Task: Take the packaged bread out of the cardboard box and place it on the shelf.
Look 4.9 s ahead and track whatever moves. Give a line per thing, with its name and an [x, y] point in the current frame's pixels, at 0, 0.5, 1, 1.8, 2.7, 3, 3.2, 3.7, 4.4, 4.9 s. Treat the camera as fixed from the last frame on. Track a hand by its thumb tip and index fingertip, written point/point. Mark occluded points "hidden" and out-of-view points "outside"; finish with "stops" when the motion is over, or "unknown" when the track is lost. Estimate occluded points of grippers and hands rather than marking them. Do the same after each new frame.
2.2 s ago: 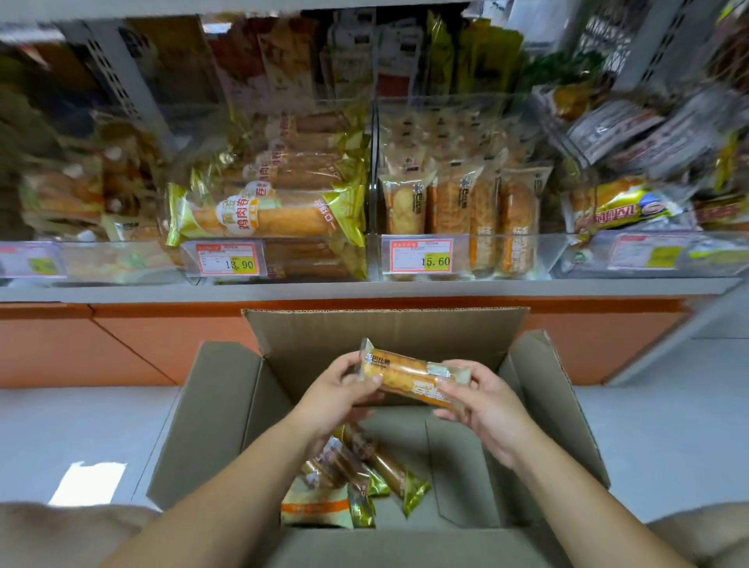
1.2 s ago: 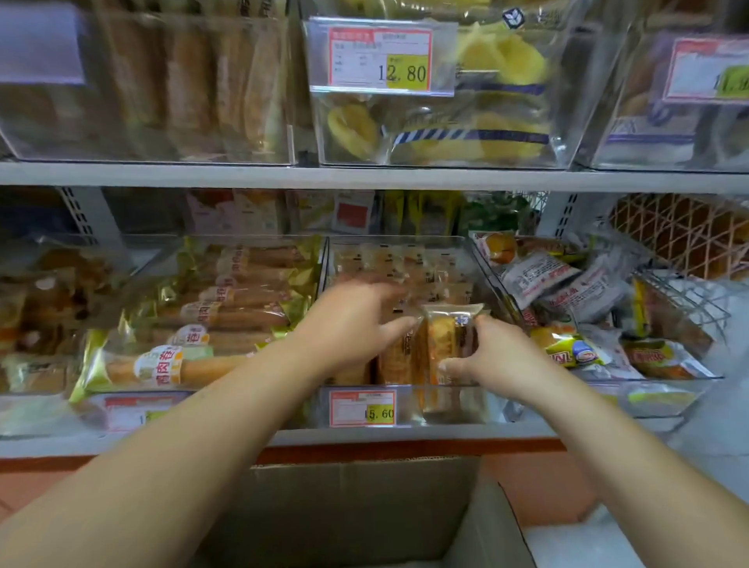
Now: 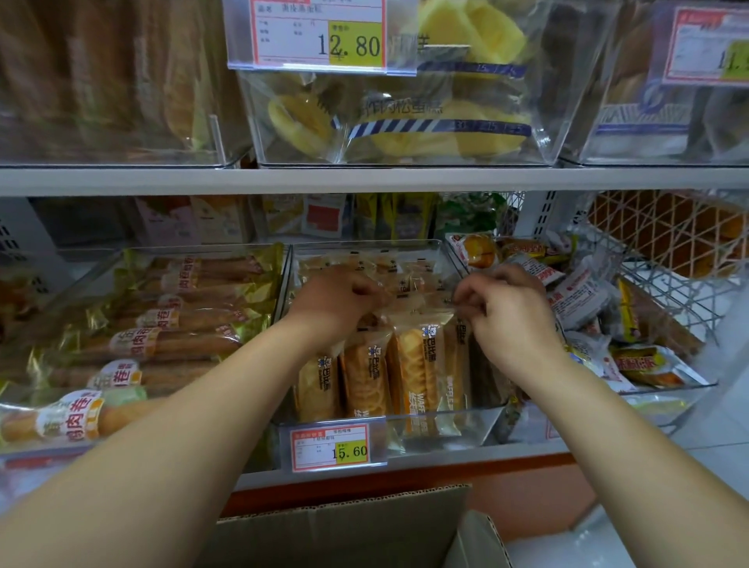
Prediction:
clear-wrapped bread with orange stripe: [421, 369] [421, 369] [428, 385] [379, 427] stops
chicken roll in green-ended wrapper: outside outside outside outside outside outside outside outside outside [117, 284]
left hand: [382, 290]/[385, 292] [389, 289]/[389, 290] [393, 306]/[391, 310] outside outside outside outside outside outside outside
right hand: [465, 309]/[456, 296] [432, 299]/[427, 278] [429, 342]/[423, 312] outside outside outside outside outside outside [186, 327]/[165, 259]

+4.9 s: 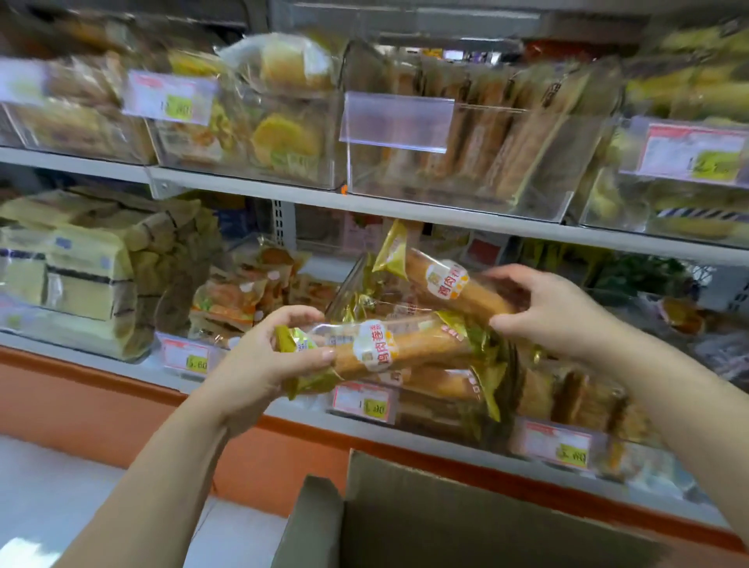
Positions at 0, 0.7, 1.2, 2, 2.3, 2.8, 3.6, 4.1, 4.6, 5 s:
chicken roll in green-ended wrapper: [454, 285] [413, 274] [412, 265] [412, 265] [412, 265] hidden hidden hidden hidden hidden
chicken roll in green-ended wrapper: [386, 347] [408, 329] [408, 286] [416, 289] [417, 285] [422, 281] stops
chicken roll in green-ended wrapper: outside outside outside outside outside outside outside outside outside [477, 546]
left hand: [343, 369]/[329, 324] [347, 294]/[350, 289] [354, 274]/[319, 255] [335, 312]/[326, 291] [336, 314]/[327, 293] [407, 430]/[428, 423] outside outside outside [417, 545]/[434, 494]
right hand: [489, 323]/[474, 273] [429, 284]/[428, 250] [427, 304]/[413, 266] [428, 298]/[414, 266] [429, 298]/[417, 265] [468, 507]/[436, 487] outside outside outside outside/[487, 500]

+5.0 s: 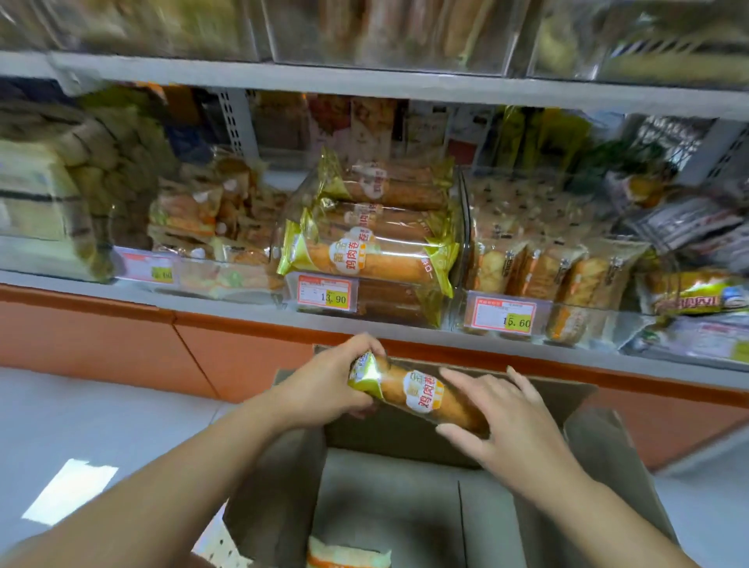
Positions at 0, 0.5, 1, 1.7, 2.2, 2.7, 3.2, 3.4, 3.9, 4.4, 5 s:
chicken roll in green-ended wrapper: [424, 395] [368, 188] [373, 196] [383, 200] stops
clear-wrapped bread with orange stripe: [348, 556] [348, 556] [348, 556] [348, 556] [364, 567] [408, 490] [428, 460] [454, 433] [681, 253] [660, 268] [639, 283]
left hand: [375, 401]/[388, 360] [302, 222]/[276, 178] [305, 229]/[283, 197] [350, 496]/[359, 471] outside/[350, 549] [404, 517]/[398, 467] [416, 488]/[408, 456] [448, 467]/[432, 427] [553, 298]/[549, 262] [600, 254]/[592, 234] [585, 253]/[579, 233]
right hand: [435, 428]/[438, 362] [387, 205]/[385, 165] [373, 208]/[368, 178] [428, 500]/[423, 476] [446, 526]/[445, 517] [420, 492]/[416, 463] [455, 459]/[450, 432] [469, 424]/[472, 397] [693, 249]/[728, 216] [644, 254]/[648, 218] [612, 275]/[621, 235]

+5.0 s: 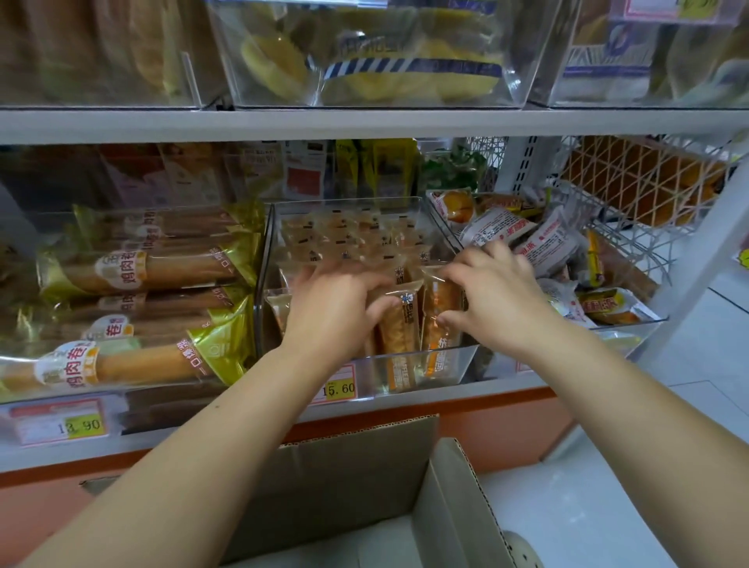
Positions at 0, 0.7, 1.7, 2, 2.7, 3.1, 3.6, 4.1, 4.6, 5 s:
clear-wrapped bread with orange stripe: [400, 334] [400, 338] [384, 336] stops
clear-wrapped bread with orange stripe: [442, 324] [450, 331] hidden hidden [392, 322] stops
left hand: [398, 292]/[392, 268] [396, 316]/[380, 272] [361, 307]/[347, 255] [370, 336]/[356, 272] [339, 350]/[324, 283] [270, 374]/[259, 325] [266, 365]/[258, 315] [262, 364]/[257, 307] stops
right hand: [431, 309]/[433, 262] [423, 306]/[438, 240] [370, 309]/[376, 260] [380, 314]/[385, 257] [390, 287]/[388, 249] [326, 304]/[338, 263] [306, 281]/[322, 243] [319, 247]/[332, 230] [311, 253]/[303, 240] [299, 247]/[296, 233]

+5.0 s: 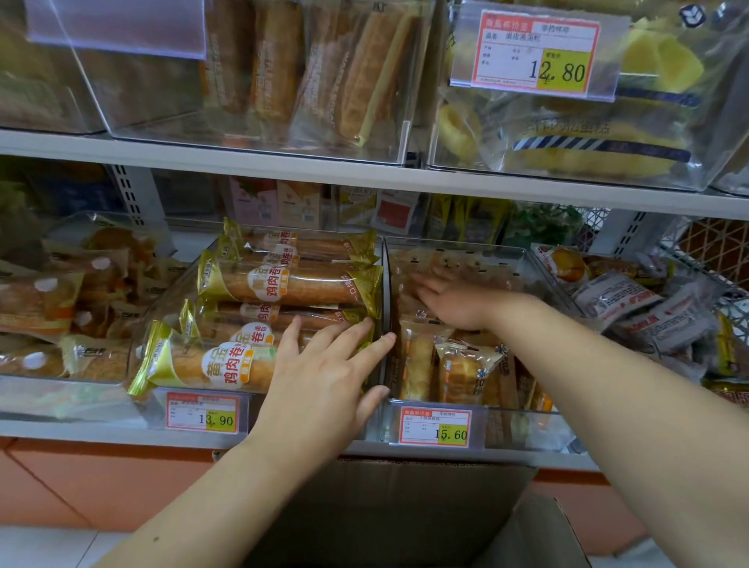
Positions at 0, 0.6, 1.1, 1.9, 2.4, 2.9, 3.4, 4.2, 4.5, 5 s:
clear-wrapped bread with orange stripe: [541, 401] [541, 401] [541, 401] [541, 401] [541, 401] [541, 401] [541, 401] [578, 379] [567, 388] [552, 391]
left hand: [377, 391]/[380, 334] [377, 390]/[380, 333] [377, 390]/[382, 334] [381, 392]/[385, 338] [381, 391]/[384, 336] [383, 390]/[386, 335] [387, 390]/[392, 335] [521, 367]/[518, 310] [524, 364]/[523, 312] [569, 342]/[552, 327]
right hand: [415, 284]/[408, 270] [449, 287]/[449, 273] [486, 329]/[473, 304] [505, 326]/[488, 309] [493, 319]/[469, 297] [507, 347]/[492, 317] [505, 315]/[494, 294] [557, 374]/[566, 310] [562, 378]/[556, 337] [550, 314]/[545, 315]

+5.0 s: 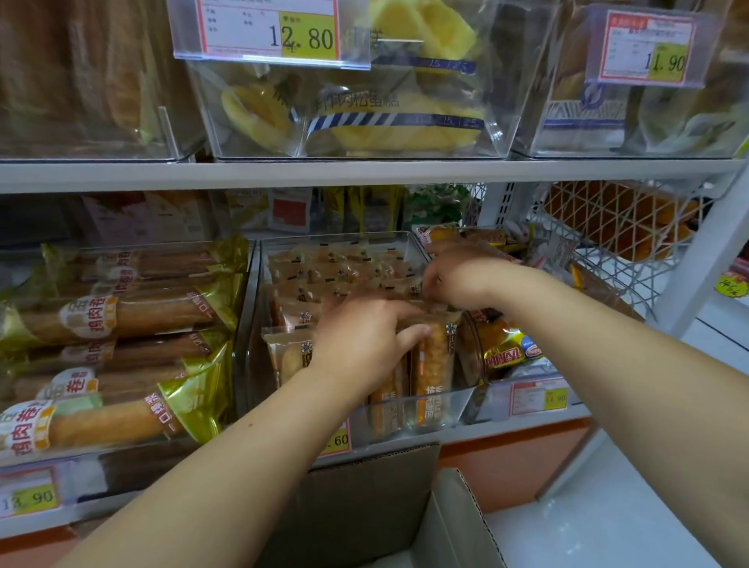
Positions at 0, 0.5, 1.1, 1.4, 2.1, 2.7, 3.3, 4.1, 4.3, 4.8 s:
chicken roll in green-ended wrapper: [117, 316] [117, 316] [117, 316] [117, 316] [117, 316] [117, 316] [113, 311] [141, 307] [139, 310] [150, 310]
left hand: [432, 321]/[422, 308] [425, 324]/[414, 313] [357, 324]/[358, 280] [309, 359]/[317, 305] [38, 423]/[58, 353] [36, 425]/[62, 363] [57, 439]/[66, 360] [65, 337]/[63, 286] [67, 314]/[60, 265] [32, 311]/[39, 274]
right hand: [426, 293]/[425, 296] [425, 276]/[418, 277] [413, 333]/[402, 289] [377, 363]/[366, 306] [84, 424]/[94, 341] [47, 432]/[66, 349] [55, 355]/[96, 292] [114, 284]/[141, 260] [159, 247]/[182, 225] [163, 277]/[195, 250]

